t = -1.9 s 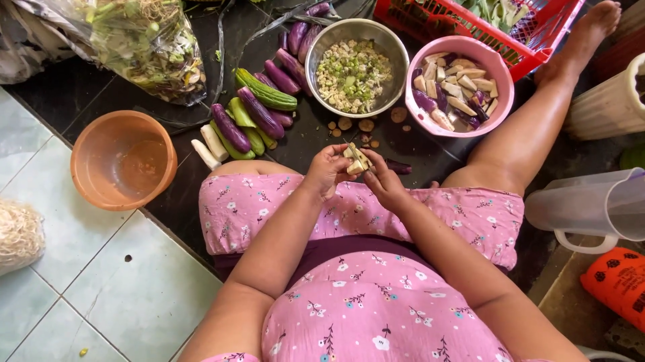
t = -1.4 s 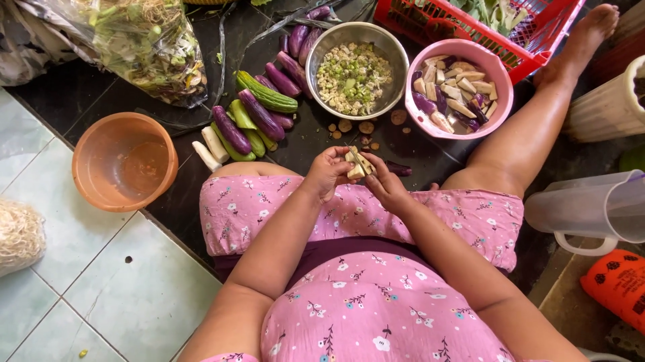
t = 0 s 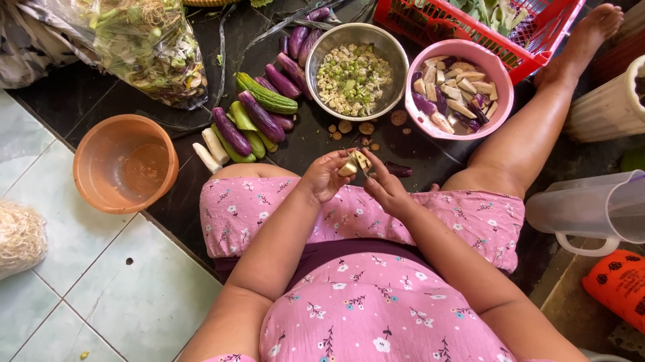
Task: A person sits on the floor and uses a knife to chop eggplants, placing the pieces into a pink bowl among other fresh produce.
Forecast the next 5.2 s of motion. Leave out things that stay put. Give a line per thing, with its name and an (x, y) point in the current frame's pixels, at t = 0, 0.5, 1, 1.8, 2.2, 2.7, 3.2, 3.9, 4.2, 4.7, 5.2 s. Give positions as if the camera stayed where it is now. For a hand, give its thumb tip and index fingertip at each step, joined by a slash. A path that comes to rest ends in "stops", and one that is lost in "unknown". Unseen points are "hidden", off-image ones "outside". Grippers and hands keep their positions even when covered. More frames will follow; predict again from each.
small knife with teal handle: (362, 169) (357, 164) (359, 166) (360, 165) (365, 170) (368, 164) (371, 158) (425, 133) (398, 138) (397, 142) (375, 163)
pale eggplant half: (354, 164) (355, 168) (357, 166) (358, 166) (360, 171) (362, 177) (346, 153) (399, 126) hidden hidden hidden
pale eggplant half: (399, 170) (399, 170) (399, 170) (399, 170) (399, 170) (399, 170) (399, 170) (399, 170) (392, 167) (381, 162) (355, 155)
left hand: (347, 158)/(352, 150) (352, 165)/(353, 153) (353, 167)/(351, 150) (353, 165)/(350, 150) (357, 173)/(354, 155) (361, 176)/(363, 157) (343, 153)/(334, 142) (354, 159)/(347, 144) (346, 150)/(342, 145) (361, 164)/(357, 151) (356, 157)/(347, 140)
right hand: (368, 180)/(363, 149) (362, 177)/(356, 150) (365, 179)/(359, 153) (367, 176)/(360, 150) (367, 169)/(360, 151) (385, 156)/(383, 138) (380, 162)/(370, 142) (413, 139)/(430, 117) (398, 165)/(412, 128) (386, 161)/(397, 127) (379, 159)/(382, 131)

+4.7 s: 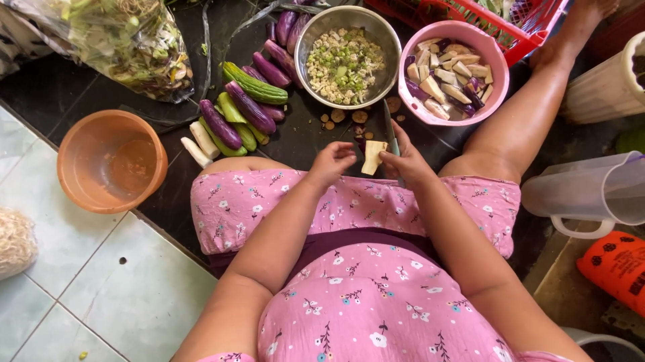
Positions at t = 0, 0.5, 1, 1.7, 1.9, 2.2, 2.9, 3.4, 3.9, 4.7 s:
small knife with teal handle: (391, 135) (368, 158) (360, 163) (356, 163) (355, 162) (354, 160) (357, 153) (367, 144) (383, 147) (396, 126)
pale eggplant half: (374, 157) (348, 150) (340, 148) (341, 149) (342, 149) (343, 149) (351, 156) (348, 157) (358, 145) hidden
left hand: (355, 158)/(351, 145) (350, 152)/(340, 135) (341, 147)/(330, 131) (341, 146)/(331, 135) (343, 147)/(334, 136) (343, 148)/(336, 136) (351, 155)/(349, 143) (349, 154)/(348, 137) (345, 154)/(340, 143) (256, 114)/(239, 112)
right hand: (380, 154)/(390, 119) (373, 153)/(375, 124) (366, 168)/(352, 149) (362, 169)/(351, 151) (361, 168)/(351, 151) (360, 166)/(352, 150) (363, 162)/(358, 137) (377, 149)/(372, 128) (371, 153)/(385, 119) (397, 149)/(409, 133)

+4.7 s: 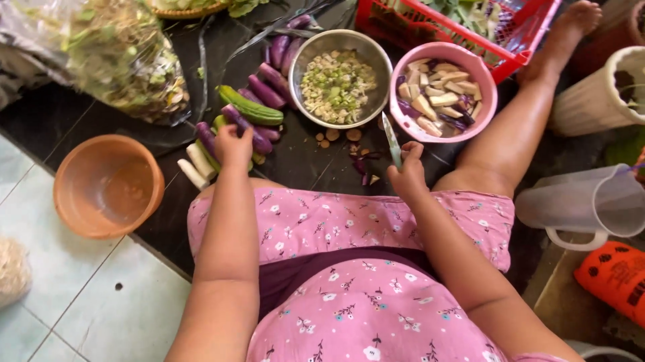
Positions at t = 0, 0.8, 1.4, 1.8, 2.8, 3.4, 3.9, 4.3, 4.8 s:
small knife with teal handle: (391, 142) (446, 117) (451, 114) (450, 122) (450, 96) (447, 81) (442, 88) (484, 108) (424, 133)
long purple eggplant: (249, 131) (244, 129) (243, 129) (247, 131) (242, 120) (248, 122) (247, 117) (252, 125) (319, 162)
left hand: (254, 129)/(238, 127) (256, 136)/(233, 132) (257, 138)/(230, 135) (254, 134)/(228, 130) (238, 124)/(220, 122) (243, 131)/(231, 117) (245, 129)/(233, 112) (259, 128)/(253, 109) (329, 172)/(317, 156)
right hand: (393, 163)/(404, 148) (461, 130)/(457, 123) (463, 129)/(460, 122) (466, 135)/(459, 131) (464, 101)/(459, 94) (459, 92)/(455, 85) (456, 98)/(454, 98) (486, 119)/(487, 106) (422, 146)/(424, 136)

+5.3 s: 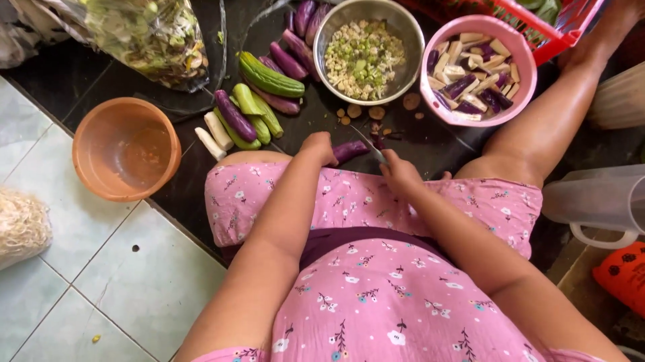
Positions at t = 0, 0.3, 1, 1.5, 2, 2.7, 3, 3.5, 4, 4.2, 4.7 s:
small knife with teal handle: (369, 145) (361, 150) (356, 149) (355, 147) (352, 145) (352, 145) (351, 145) (347, 144) (355, 154) stops
left hand: (336, 166)/(325, 145) (336, 152)/(330, 146) (338, 152)/(331, 147) (342, 157)/(330, 148) (340, 155)/(333, 148) stops
right hand: (381, 167)/(383, 156) (371, 172)/(375, 164) (369, 172)/(373, 165) (370, 169)/(370, 157) (368, 167)/(368, 158) (367, 169)/(368, 163) (368, 167)/(368, 159) (362, 163)/(362, 157) (370, 171)/(370, 168) (367, 166)/(369, 168) (365, 166)/(364, 164)

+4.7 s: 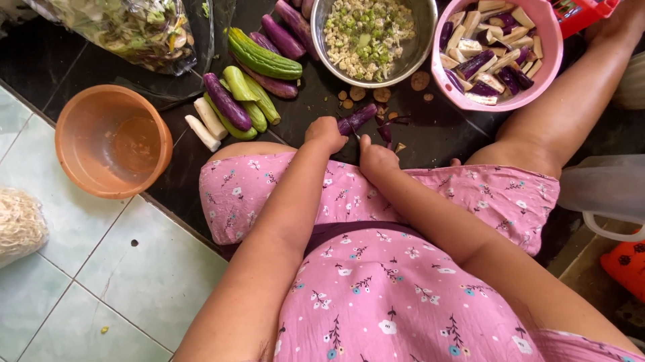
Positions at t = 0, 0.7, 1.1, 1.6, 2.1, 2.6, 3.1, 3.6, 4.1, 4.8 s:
small knife with teal handle: (355, 133) (364, 145) (399, 131) (387, 153) (380, 152) (379, 151) (377, 148) (374, 148) (375, 151) (376, 153)
long purple eggplant: (344, 127) (329, 104) (352, 126) (362, 135) (366, 138) (366, 136) (364, 136) (365, 140) (363, 137) (372, 145)
left hand: (341, 137)/(332, 132) (334, 119)/(327, 103) (340, 120)/(358, 116) (364, 143)/(359, 115) (369, 150)/(362, 118) (371, 150)/(359, 120) (371, 151)/(356, 118) (364, 144)/(358, 126) (370, 151)/(359, 122) (370, 153)/(366, 124)
right hand: (368, 150)/(367, 147) (383, 165)/(383, 155) (410, 151)/(405, 139) (393, 163)/(389, 139) (390, 162)/(385, 136) (386, 161)/(382, 136) (383, 160)/(381, 136) (382, 162)/(380, 137) (380, 166)/(379, 140) (382, 165)/(382, 135)

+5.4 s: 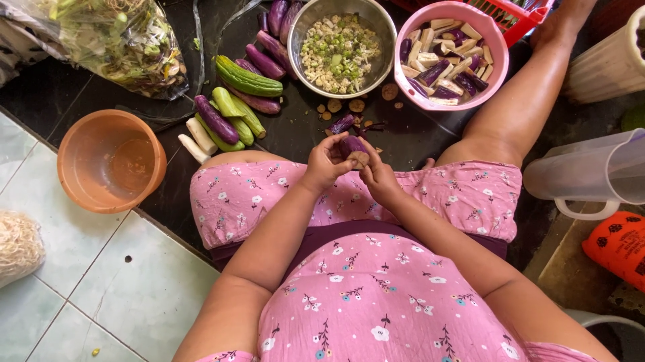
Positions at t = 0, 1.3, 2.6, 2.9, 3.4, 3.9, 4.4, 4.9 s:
small knife with teal handle: hidden (371, 158) (403, 118) (386, 122) (351, 160) stops
long purple eggplant: (354, 152) (356, 158) (342, 150) (340, 152) (335, 145) (338, 147) (340, 148) (342, 151)
pale eggplant half: hidden hidden (374, 148) (377, 149) (396, 145) stops
left hand: (358, 165)/(349, 133) (367, 164)/(359, 168) (342, 148)/(343, 150) (334, 149)/(334, 146) (332, 144)/(322, 135) (333, 145)/(325, 134) (335, 148)/(329, 137) (337, 152)/(334, 142)
right hand: (362, 167)/(360, 138) (372, 166)/(380, 134) (377, 145)/(402, 123) (379, 140)/(392, 120) (363, 164)/(353, 143) (362, 166)/(352, 145) (358, 168)/(353, 145) (356, 166)/(352, 144)

